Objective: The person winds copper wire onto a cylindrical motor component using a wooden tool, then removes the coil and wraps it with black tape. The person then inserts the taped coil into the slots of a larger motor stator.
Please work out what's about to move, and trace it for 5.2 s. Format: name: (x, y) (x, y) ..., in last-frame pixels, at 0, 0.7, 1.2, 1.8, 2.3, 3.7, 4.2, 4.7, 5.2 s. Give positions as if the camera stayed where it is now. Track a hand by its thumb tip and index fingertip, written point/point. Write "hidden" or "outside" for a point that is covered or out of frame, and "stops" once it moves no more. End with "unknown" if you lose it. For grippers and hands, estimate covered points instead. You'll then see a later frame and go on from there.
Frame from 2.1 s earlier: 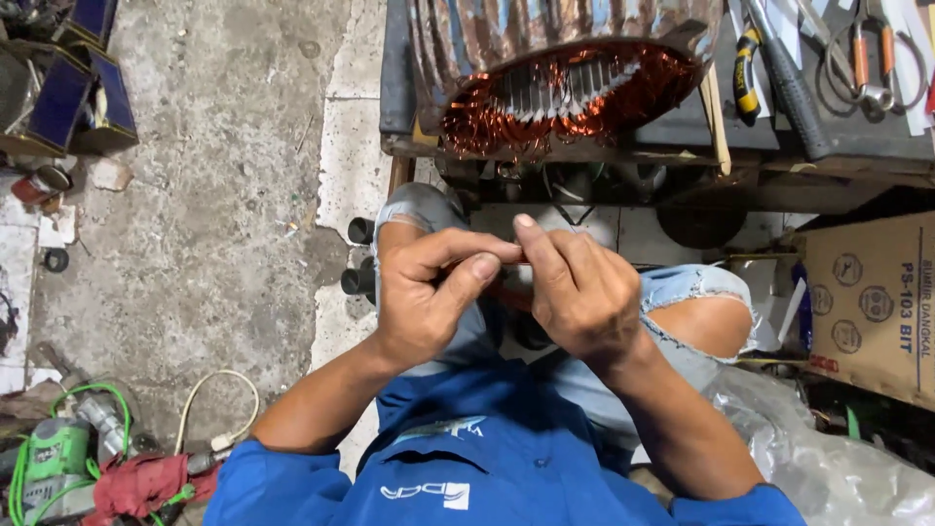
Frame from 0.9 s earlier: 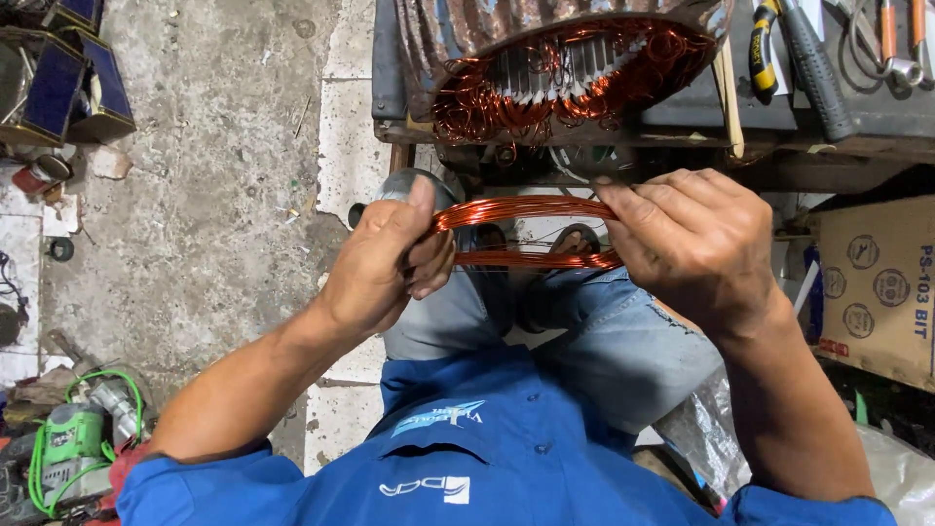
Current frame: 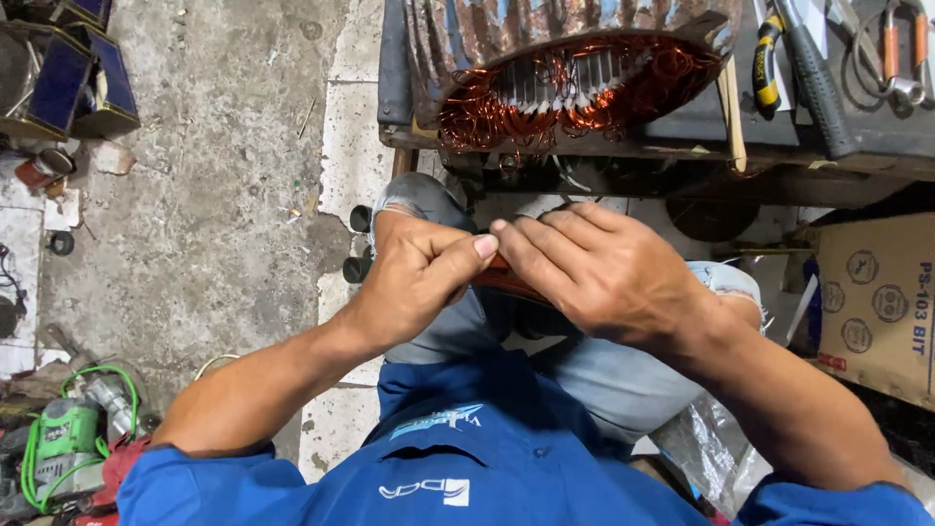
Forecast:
copper wire coil: (508, 275) (560, 247) (633, 221) (595, 239) (563, 276) (551, 239) (560, 228) (545, 224) (543, 232)
folded black insulation sheet: hidden hidden hidden hidden hidden hidden hidden (837, 102) (648, 260)
left hand: (494, 238)/(441, 292) (468, 220)/(447, 273) (495, 221)/(472, 281) (476, 244)/(446, 307) (500, 278)/(468, 332) (512, 245)/(468, 277) (524, 247)/(471, 256) (518, 243)/(476, 247) (517, 238)/(483, 243)
right hand: (515, 260)/(502, 226) (637, 246)/(658, 197) (549, 271)/(543, 259) (619, 264)/(645, 233) (548, 317)/(558, 259) (722, 131)/(730, 120) (694, 75)/(717, 76) (905, 194)/(888, 199) (682, 354)/(712, 328)

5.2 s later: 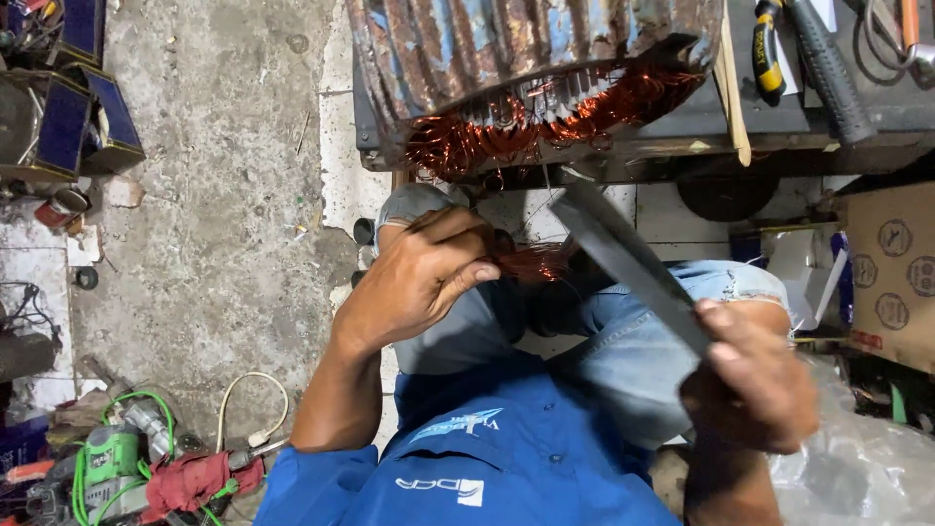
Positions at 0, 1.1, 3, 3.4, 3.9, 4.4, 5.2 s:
copper wire coil: (526, 263) (529, 275) hidden hidden (504, 376) (490, 369) (593, 346)
folded black insulation sheet: (643, 278) (565, 183) (547, 260) (533, 289) (522, 301) (509, 296) (522, 293)
folded black insulation sheet: hidden hidden hidden (783, 229) (563, 145) (539, 142) (569, 77)
left hand: (497, 274)/(466, 277) (508, 272)/(479, 281) (528, 360)/(508, 354) (512, 392)/(480, 377) (518, 395)/(484, 388) (498, 386)/(470, 382) (500, 386)/(476, 374)
right hand: (685, 377)/(715, 349) (620, 261)/(601, 257) outside (885, 353)/(903, 310) (568, 235)/(543, 213) (536, 235)/(531, 229) (518, 126)/(515, 120)

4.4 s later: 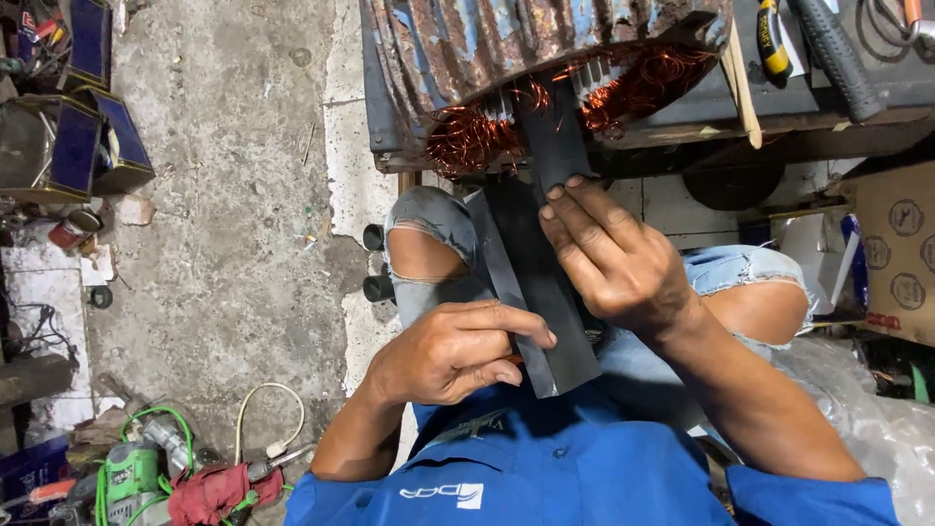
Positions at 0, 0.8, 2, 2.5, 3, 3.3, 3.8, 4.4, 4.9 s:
copper wire coil: (516, 359) (614, 333) hidden hidden (588, 312) (570, 320) (577, 301) (563, 281) (540, 272)
folded black insulation sheet: (530, 288) (541, 286) (553, 235) (579, 262) (680, 328) (575, 293) (623, 222) (601, 208) (557, 199)
folded black insulation sheet: (555, 134) (562, 75) (555, 95) stops
left hand: (526, 375)/(496, 374) (527, 375)/(500, 367) (558, 330)/(526, 336) (561, 302)/(533, 313) (565, 308)/(567, 305) (566, 309)/(547, 315) (541, 287)/(526, 301) (528, 271)/(503, 291) (523, 259)/(498, 281)
right hand: (553, 227)/(547, 222) (526, 124)/(523, 119) (594, 319)/(585, 290) (625, 346)/(618, 335) (656, 338)/(643, 280) (586, 271)/(575, 271) (638, 255)/(652, 247) (624, 245)/(634, 265) (581, 249)/(583, 252)

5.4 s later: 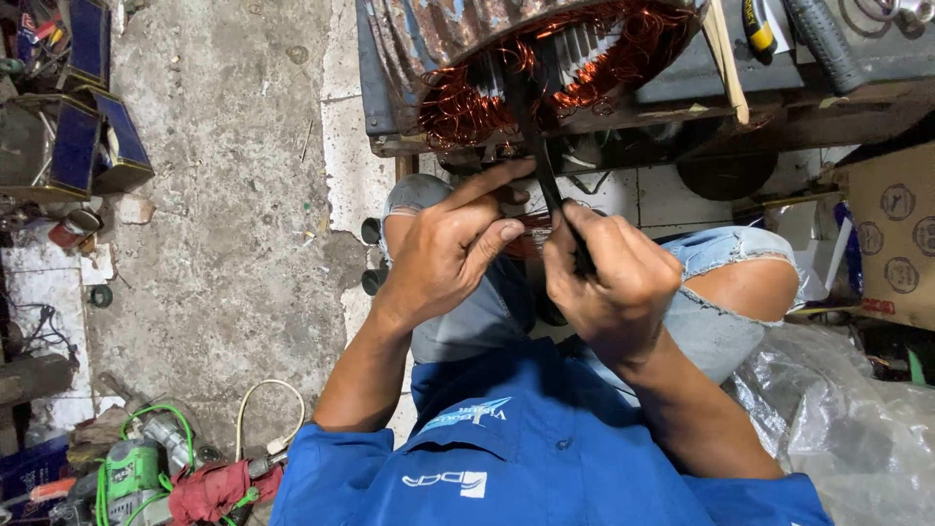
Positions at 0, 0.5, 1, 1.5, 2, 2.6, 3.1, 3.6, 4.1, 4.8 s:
copper wire coil: (532, 234) (528, 236) (521, 229) (522, 241) (530, 238) (523, 228) (520, 224) (516, 221) (507, 213) (633, 202)
folded black insulation sheet: (541, 164) (542, 170) (532, 146) (545, 117) (513, 95) (485, 74) (501, 82) (491, 81) (504, 78) (504, 78)
left hand: (524, 218)/(490, 246) (523, 208)/(503, 239) (516, 201)/(501, 228) (509, 199)/(485, 232) (493, 199)/(468, 234) (494, 199)/(477, 215) (491, 206)/(461, 237) (491, 204)/(469, 230) (479, 166)/(482, 231) (556, 172)/(568, 227)
right hand: (564, 219)/(565, 216) (574, 217)/(572, 225) (559, 184)/(561, 211) (536, 130)/(545, 186) (502, 103)/(520, 83) (498, 72)/(510, 122) (542, 108)/(528, 77) (522, 115)/(509, 101) (529, 191)/(513, 159) (564, 228)/(574, 245)

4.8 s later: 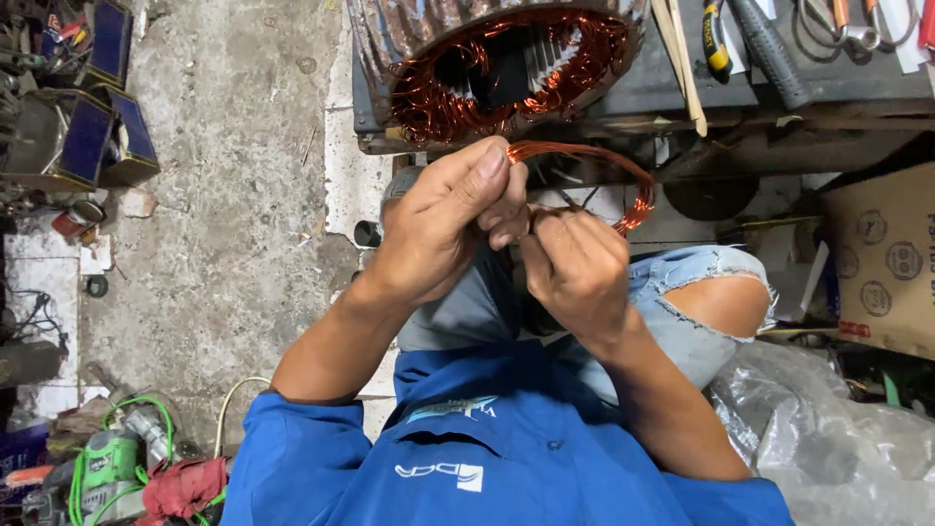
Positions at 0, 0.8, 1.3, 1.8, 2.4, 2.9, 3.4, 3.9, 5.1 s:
copper wire coil: (577, 190) (531, 208) (515, 197) (541, 214) (569, 194) (570, 178) (568, 191) (562, 192) (590, 137)
left hand: (497, 153)/(510, 204) (482, 232)/(507, 254) (489, 194)/(509, 232) (477, 195)/(501, 234) (508, 184)/(539, 214) (508, 152)/(543, 178) (497, 192)/(512, 170) (491, 173)/(498, 162) unknown
right hand: (523, 219)/(533, 234) (529, 256)/(569, 228) (543, 172)/(525, 153) (595, 207)/(605, 187) (528, 231)/(555, 229) (509, 200)/(506, 199) (507, 206)/(500, 210) (490, 191)/(490, 187) (505, 129)/(497, 129)

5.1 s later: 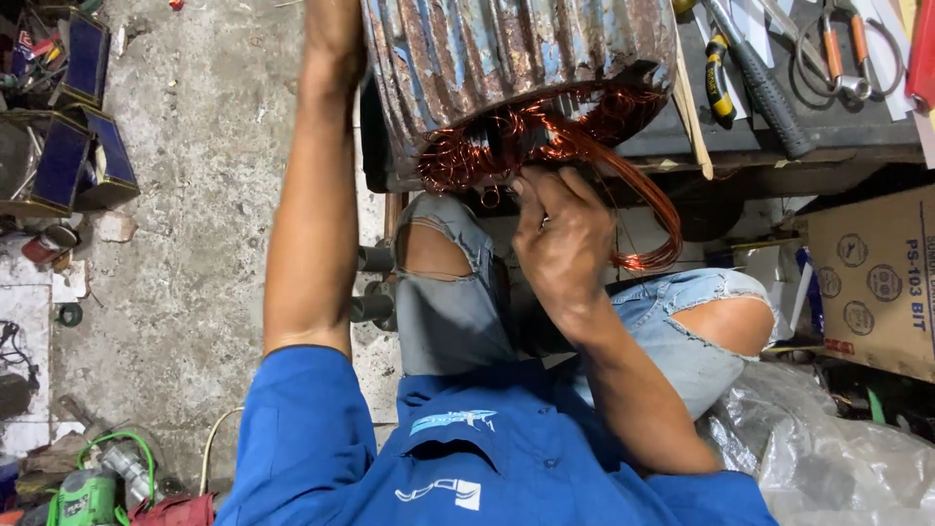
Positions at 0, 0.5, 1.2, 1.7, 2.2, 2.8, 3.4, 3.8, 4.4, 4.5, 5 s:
copper wire coil: (614, 190) (613, 181) (643, 191) (645, 223) (628, 197) (642, 166) (654, 160) (650, 156) (701, 137) (699, 138) (646, 250)
right hand: (527, 179)/(519, 179) (523, 172)/(523, 180) (565, 196)/(566, 173) (578, 244)/(580, 238) (588, 222)/(588, 215) (631, 197)/(626, 190) (645, 197)/(646, 182) (639, 192)/(641, 179) (684, 173)/(686, 157) (683, 176)/(688, 162) (597, 276)/(604, 270)

